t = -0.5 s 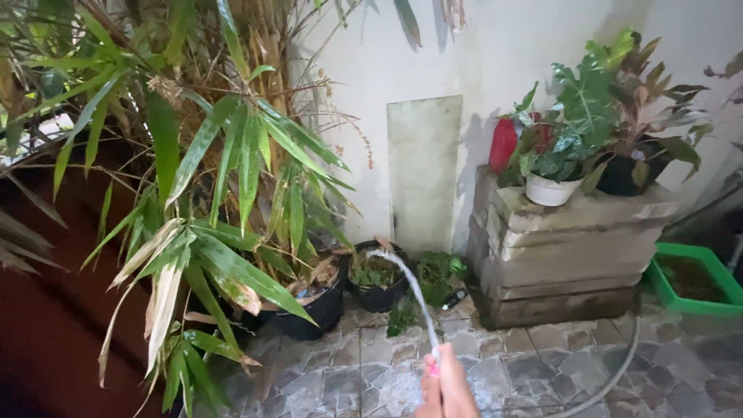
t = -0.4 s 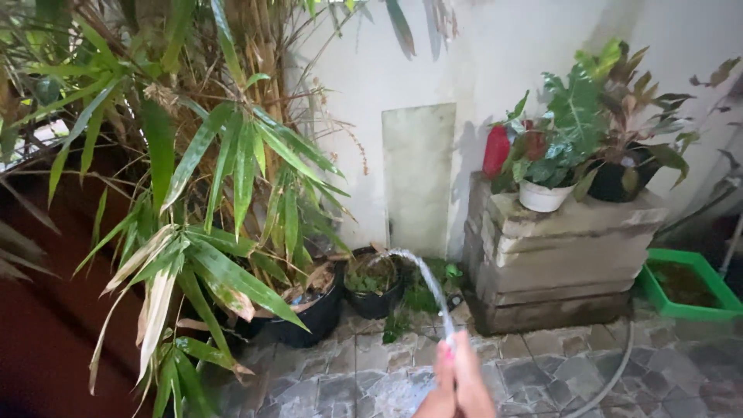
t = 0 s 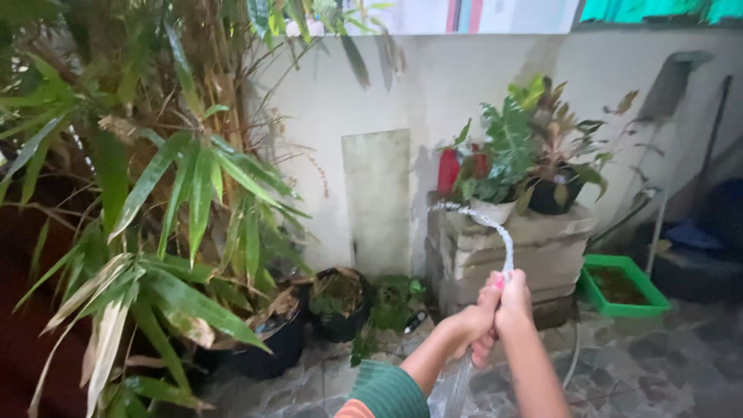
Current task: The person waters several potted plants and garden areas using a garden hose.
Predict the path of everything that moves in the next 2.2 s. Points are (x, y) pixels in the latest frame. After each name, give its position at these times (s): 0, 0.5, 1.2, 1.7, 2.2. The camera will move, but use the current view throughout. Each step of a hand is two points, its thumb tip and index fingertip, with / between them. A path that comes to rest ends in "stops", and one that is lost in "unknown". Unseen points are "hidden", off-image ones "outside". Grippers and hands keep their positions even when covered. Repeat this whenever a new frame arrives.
gray garden hose with pink tip: (500, 283) (526, 269) (538, 286) (556, 305) (554, 311)
left hand: (494, 282)/(490, 334) (519, 271)/(522, 324) (534, 288)/(533, 342) (548, 308)/(545, 361) (547, 312)/(544, 366)
right hand: (507, 269)/(499, 279) (533, 252)/(525, 264) (549, 266)/(542, 281) (571, 287)/(559, 301) (567, 293)/(557, 305)

